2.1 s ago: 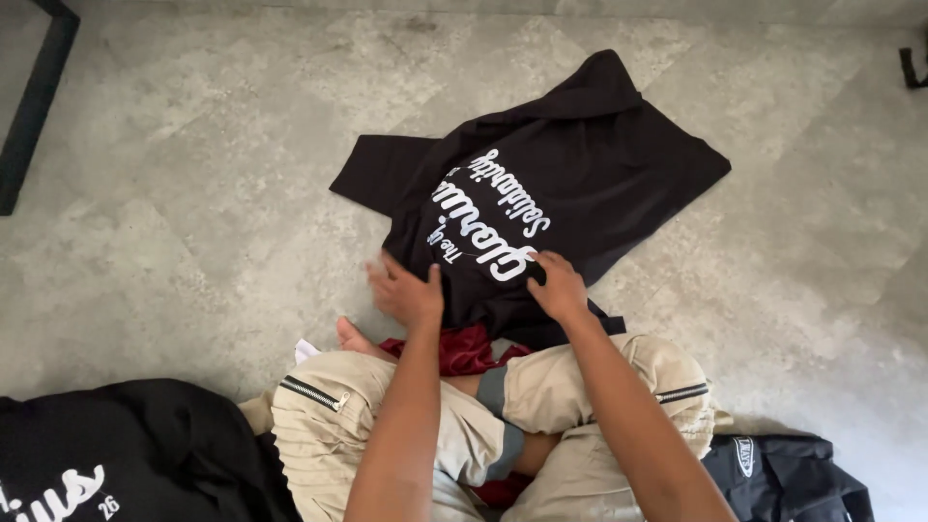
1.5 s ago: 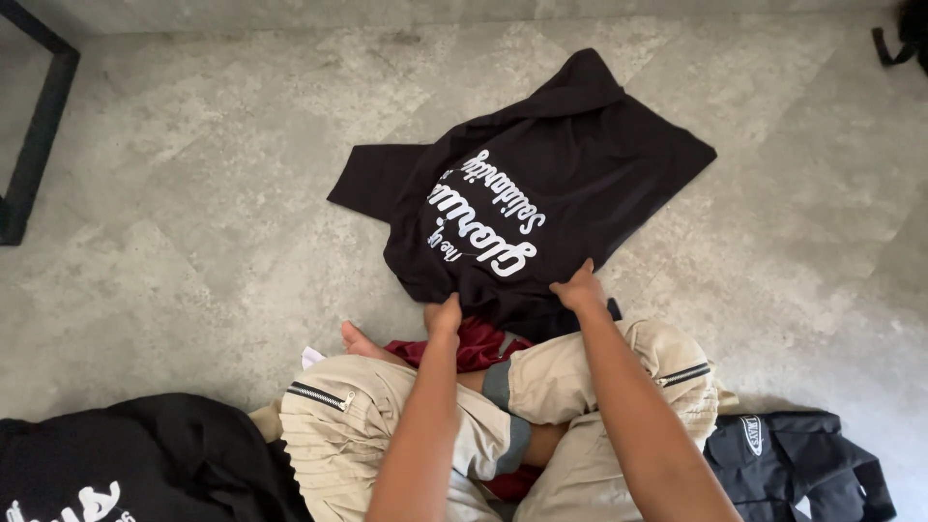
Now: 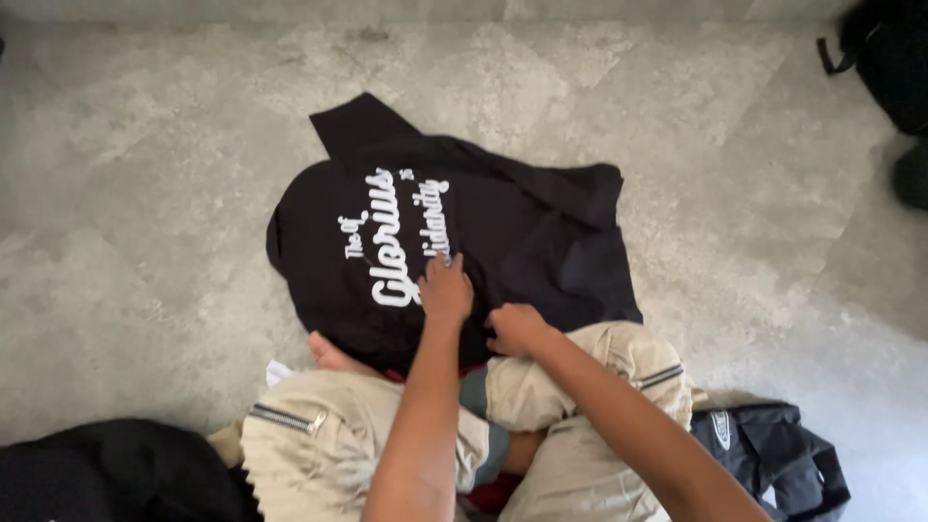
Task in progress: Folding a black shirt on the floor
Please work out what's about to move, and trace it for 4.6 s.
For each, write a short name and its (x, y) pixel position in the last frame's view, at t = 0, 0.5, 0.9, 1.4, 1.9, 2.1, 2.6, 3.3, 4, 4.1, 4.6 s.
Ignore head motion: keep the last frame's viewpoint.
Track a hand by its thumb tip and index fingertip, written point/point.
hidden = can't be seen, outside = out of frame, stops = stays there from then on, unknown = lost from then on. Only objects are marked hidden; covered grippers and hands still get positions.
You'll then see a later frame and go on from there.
black shirt with white lettering: (457, 239) (456, 218) (461, 199) (465, 197) (466, 192) (462, 189) (460, 177) (464, 201) stops
left hand: (465, 275)/(460, 256) (468, 267)/(455, 234) (473, 253)/(461, 223) (473, 251)/(463, 220) (475, 251)/(467, 225) (476, 250)/(468, 224) (477, 251)/(468, 225) (401, 213)/(388, 185) (399, 199)/(385, 176) (399, 204)/(386, 180) (402, 206)/(388, 185)
right hand: (487, 342)/(491, 326) (546, 214)/(549, 209) (529, 164)/(535, 132) (455, 153)/(459, 133) (405, 106)/(413, 88) (395, 114)/(405, 122) (450, 11)/outside (538, 199)/(554, 177) (550, 190)/(562, 162) (544, 195)/(558, 168) (631, 269)/(661, 252)

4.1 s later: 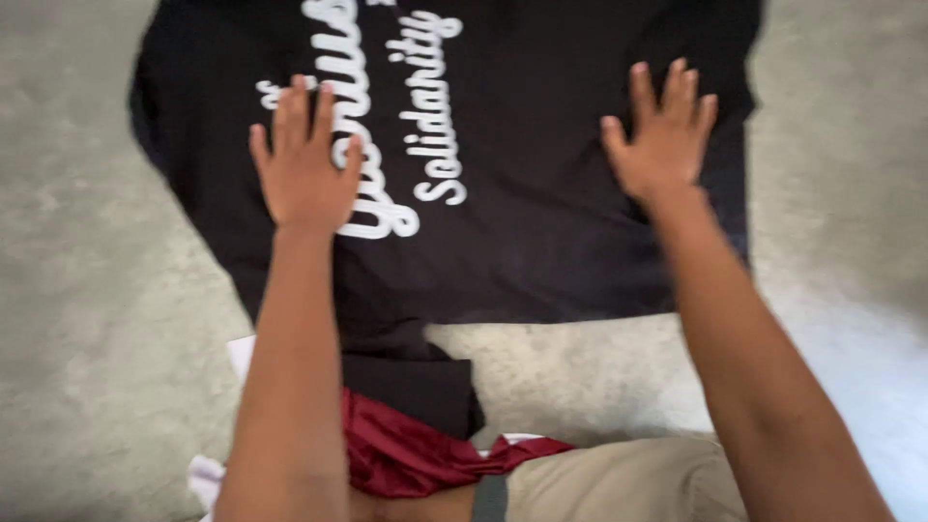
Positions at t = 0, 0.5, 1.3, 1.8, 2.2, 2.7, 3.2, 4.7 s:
black shirt with white lettering: (471, 116) (468, 107) (482, 83) (483, 100) (481, 116) (471, 172) (480, 107) (481, 146)
left hand: (356, 139)/(327, 86) (361, 136)/(332, 89) (240, 232)/(252, 242) (283, 266)/(262, 277) (320, 283)/(279, 261) (434, 380)/(425, 357) (453, 356)/(414, 336) (415, 399)/(391, 318)
right hand: (607, 122)/(640, 67) (705, 235)/(753, 208) (730, 225)/(722, 227) (607, 256)/(617, 242) (440, 355)/(473, 283) (455, 338)/(454, 324) (664, 206)/(679, 181) (556, 329)/(556, 287)

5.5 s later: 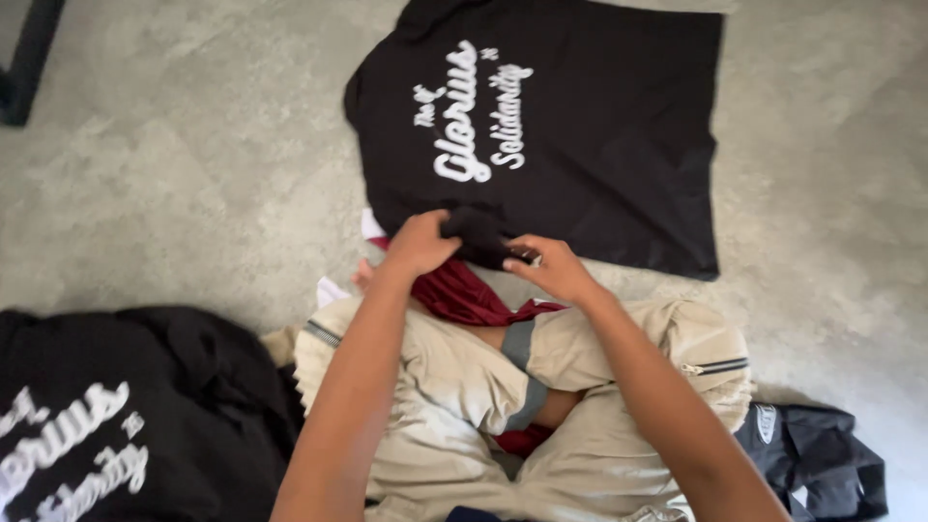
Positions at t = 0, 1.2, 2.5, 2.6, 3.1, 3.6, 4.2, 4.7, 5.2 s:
left hand: (459, 238)/(454, 227) (439, 245)/(422, 243) (479, 221)/(465, 196) stops
right hand: (504, 264)/(505, 244) (725, 255)/(738, 258) (663, 169)/(678, 164) (650, 162)/(671, 138) (668, 160)/(697, 146) (613, 151)/(641, 118) (416, 162)/(401, 137) (455, 125)/(459, 99) (443, 129)/(449, 95)

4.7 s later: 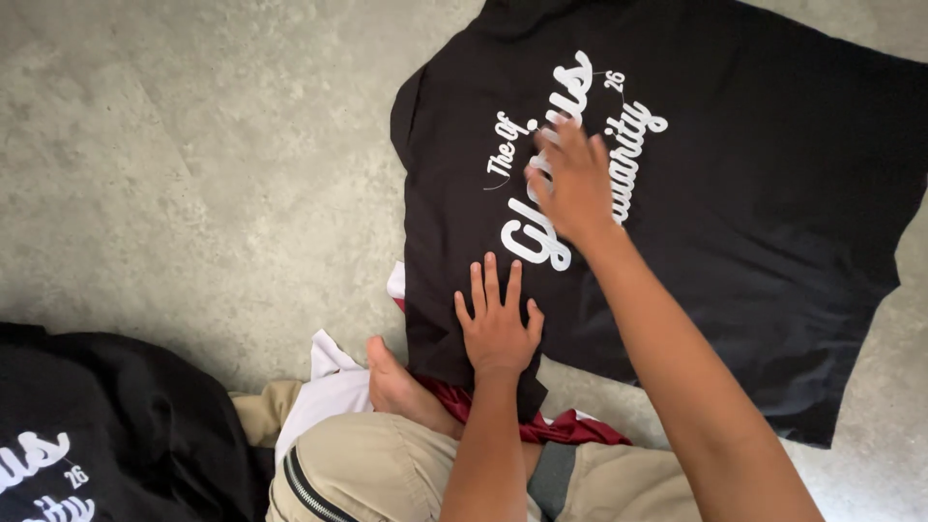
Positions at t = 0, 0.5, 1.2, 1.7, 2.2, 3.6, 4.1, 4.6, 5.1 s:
right hand: (527, 171)/(540, 135) (510, 172)/(529, 125) (529, 143)/(527, 145) (532, 161)/(534, 124) (552, 138)/(569, 94) (625, 96)/(631, 96) (633, 100)/(627, 104) (578, 109)/(601, 76) (606, 118)/(634, 72)

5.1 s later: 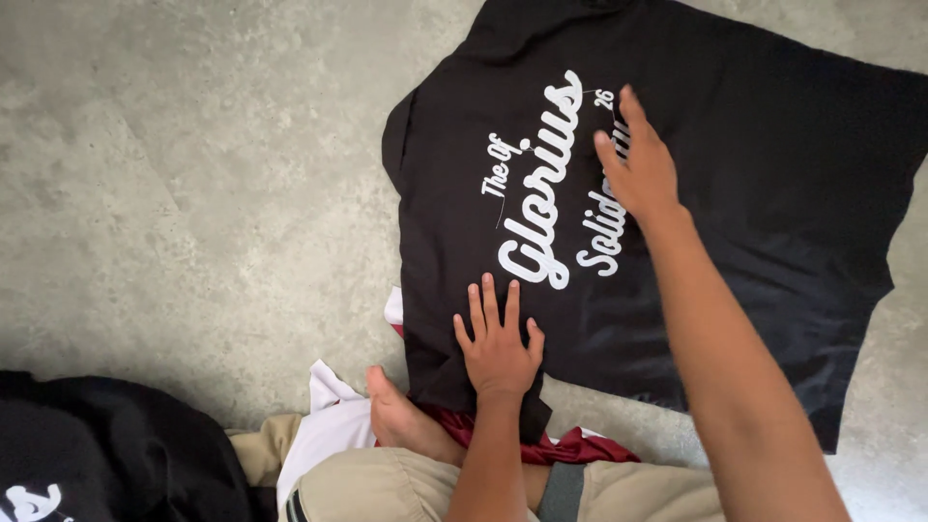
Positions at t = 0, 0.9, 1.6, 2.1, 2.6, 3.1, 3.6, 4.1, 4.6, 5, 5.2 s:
black shirt with white lettering: (652, 206) (652, 206) (652, 206) (652, 206) (652, 206) (652, 206) (661, 218) (671, 230) (645, 196) (649, 208) (657, 215)
left hand: (531, 322)/(514, 282) (527, 325)/(513, 284) (530, 327)/(513, 287) (535, 337)/(511, 292) (506, 304)/(484, 255) (430, 363)/(437, 271) (527, 383)/(517, 348) (517, 406)/(502, 368) (528, 418)/(501, 364) (528, 415)/(499, 360) (522, 415)/(493, 358)
right hand: (600, 136)/(626, 89) (727, 340)/(758, 304) (784, 326)/(824, 302) (758, 340)/(811, 325) (645, 339)/(694, 295) (647, 348)/(698, 310) (512, 432)/(523, 399) (659, 400)/(673, 355) (718, 387)/(735, 367) (734, 424)/(739, 402) (735, 419)/(736, 404)

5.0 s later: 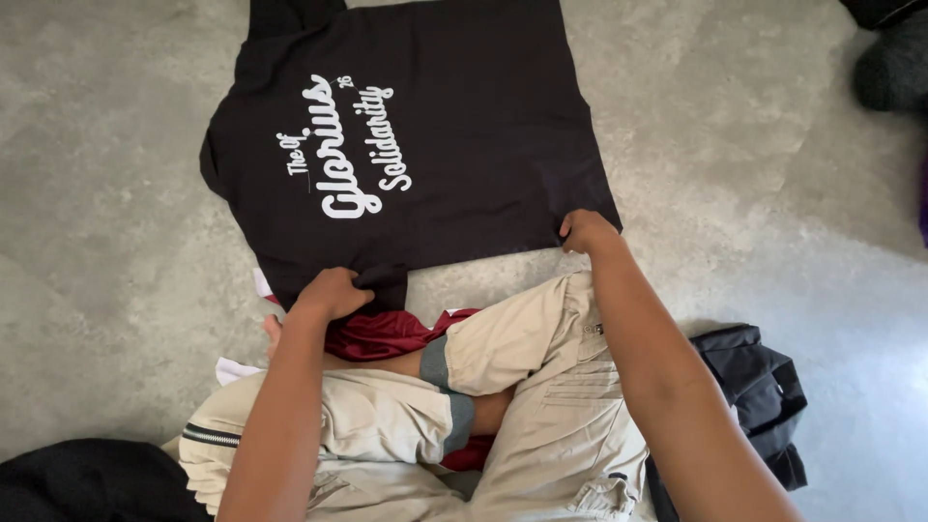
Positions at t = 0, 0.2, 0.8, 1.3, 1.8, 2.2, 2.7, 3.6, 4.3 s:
left hand: (380, 295)/(356, 278) (377, 298)/(351, 279) (376, 297)/(353, 279) (375, 293)/(351, 276) (371, 280)/(361, 266) (365, 288)/(350, 262) (358, 288)/(354, 283) (369, 294)/(357, 281) (293, 100)/(286, 96)
right hand: (566, 256)/(562, 240) (565, 253)/(561, 243) (538, 222)/(537, 196) (546, 243)/(568, 225) (423, 292)/(422, 234) (393, 253)/(397, 232) (615, 212)/(627, 203) (601, 227)/(609, 228) (628, 121)/(622, 134)

